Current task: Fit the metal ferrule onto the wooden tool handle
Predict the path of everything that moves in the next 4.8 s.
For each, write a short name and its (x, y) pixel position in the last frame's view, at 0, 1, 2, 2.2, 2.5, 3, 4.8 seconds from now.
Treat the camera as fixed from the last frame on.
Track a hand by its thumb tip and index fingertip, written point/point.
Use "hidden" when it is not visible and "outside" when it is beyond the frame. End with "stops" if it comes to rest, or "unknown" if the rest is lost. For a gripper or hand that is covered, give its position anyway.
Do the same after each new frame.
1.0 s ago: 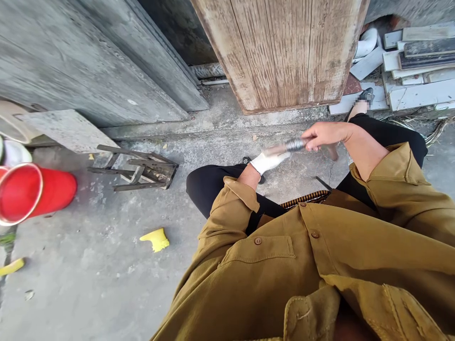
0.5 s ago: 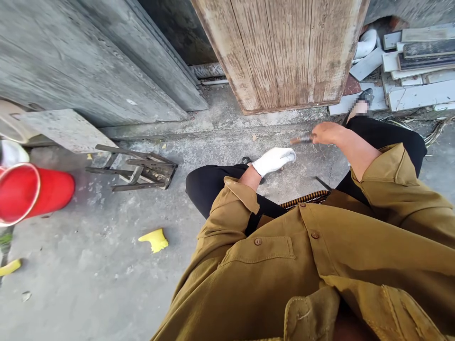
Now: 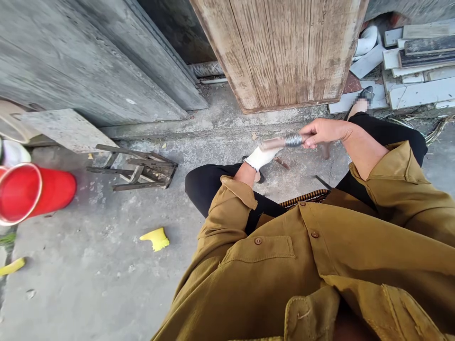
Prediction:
wooden stick wound with metal wire: (296, 140) (298, 150) (295, 133) (299, 118) (309, 127) (298, 133) (301, 160)
sickle with wooden handle: (280, 162) hidden (286, 157) (287, 161) (287, 170) (281, 170) (278, 161)
left hand: (284, 145)/(282, 151) (289, 153)/(290, 155) (288, 156)/(289, 160) (288, 156)/(290, 160) (292, 155)/(294, 159) (289, 150)/(287, 155) (284, 147)/(286, 150)
right hand: (302, 151)/(305, 147) (305, 158)/(305, 155) (298, 145)/(306, 141) (296, 126)/(303, 127) (312, 134)/(314, 132) (303, 145)/(306, 142) (309, 162)/(309, 161)

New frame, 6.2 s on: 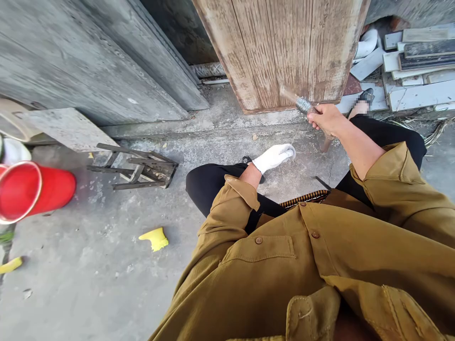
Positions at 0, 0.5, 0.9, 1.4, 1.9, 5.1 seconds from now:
wooden stick wound with metal wire: (306, 107) (305, 165) (301, 107) (307, 165) (299, 111) (286, 146)
sickle with wooden handle: (290, 153) (284, 162) (287, 154) (281, 164) (284, 153) hidden
left hand: (292, 153)/(294, 158) (293, 146)/(288, 153) (295, 154)/(291, 157) (291, 145)/(286, 152) (294, 147)/(289, 154) unknown
right hand: (304, 116)/(307, 119) (314, 168)/(314, 165) (300, 118)/(306, 120) (316, 167)/(316, 164) (296, 124)/(305, 125) (289, 151)/(286, 147)

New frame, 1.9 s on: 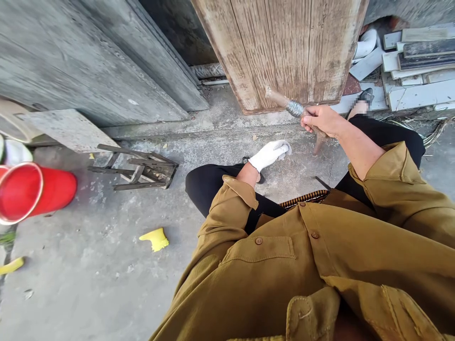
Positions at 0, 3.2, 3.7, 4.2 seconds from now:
wooden stick wound with metal wire: (298, 111) (285, 146) (293, 145) (315, 130)
sickle with wooden handle: (283, 153) hidden (279, 188) (281, 191)
right hand: (295, 124)/(304, 125) (288, 151)/(286, 147) (298, 154)/(288, 136) (310, 139)/(306, 132)

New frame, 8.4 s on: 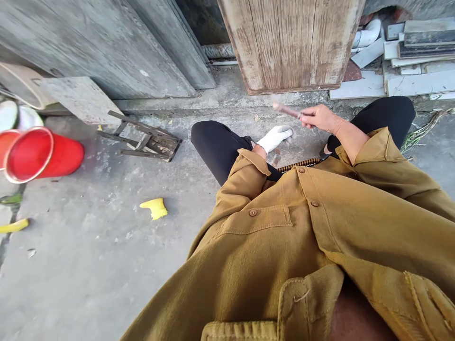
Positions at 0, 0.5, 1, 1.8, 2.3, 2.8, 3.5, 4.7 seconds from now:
wooden stick wound with metal wire: (298, 115) (307, 117) (296, 124) (303, 146) (308, 122) (299, 133) (310, 100) (322, 83)
sickle with wooden handle: hidden hidden hidden (287, 146) (292, 147) (292, 148) (295, 144) (292, 129)
left hand: (299, 134)/(294, 136) (298, 138)/(297, 141) (301, 131)/(297, 134) (300, 139)/(294, 139) (300, 138)/(298, 141) (300, 138)/(301, 134) (300, 147)/(305, 132) (284, 124)/(280, 117)
right hand: (294, 120)/(297, 124) (306, 121)/(308, 122) (296, 130)/(296, 134) (308, 149)/(308, 151) (304, 125)/(306, 124) (301, 141)/(303, 142) (302, 96)/(302, 103) (316, 85)/(315, 87)

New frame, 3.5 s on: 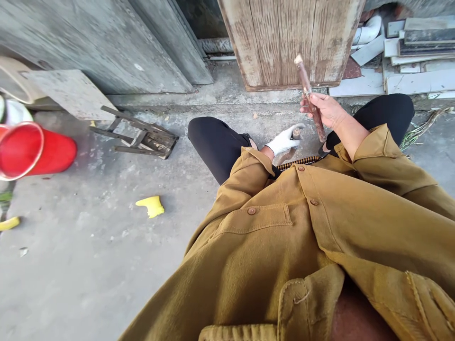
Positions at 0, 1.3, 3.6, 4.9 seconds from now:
wooden stick wound with metal wire: (310, 97) (323, 80) (303, 148) (304, 91)
sickle with wooden handle: (294, 142) (291, 126) hidden (286, 140)
left hand: (299, 145)/(304, 130) (283, 122)/(279, 114) unknown
right hand: (302, 93)/(302, 100) (317, 81)/(315, 84) (306, 148)/(313, 147) (308, 100)/(310, 104)

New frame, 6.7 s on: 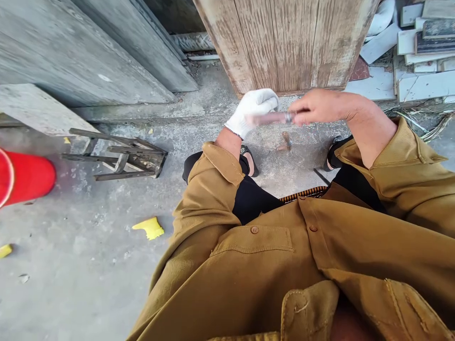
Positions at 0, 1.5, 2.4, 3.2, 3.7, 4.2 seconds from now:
wooden stick wound with metal wire: (288, 117) (292, 103) (292, 117) (298, 82) (332, 51) (332, 46)
sickle with wooden handle: (283, 134) hidden (294, 135) (279, 142) (288, 130) (276, 129)
right hand: (293, 120)/(298, 120) (298, 116)/(306, 119) (299, 123)/(302, 126) (301, 96)/(294, 101) (331, 61)/(318, 61) (333, 48)/(320, 59)

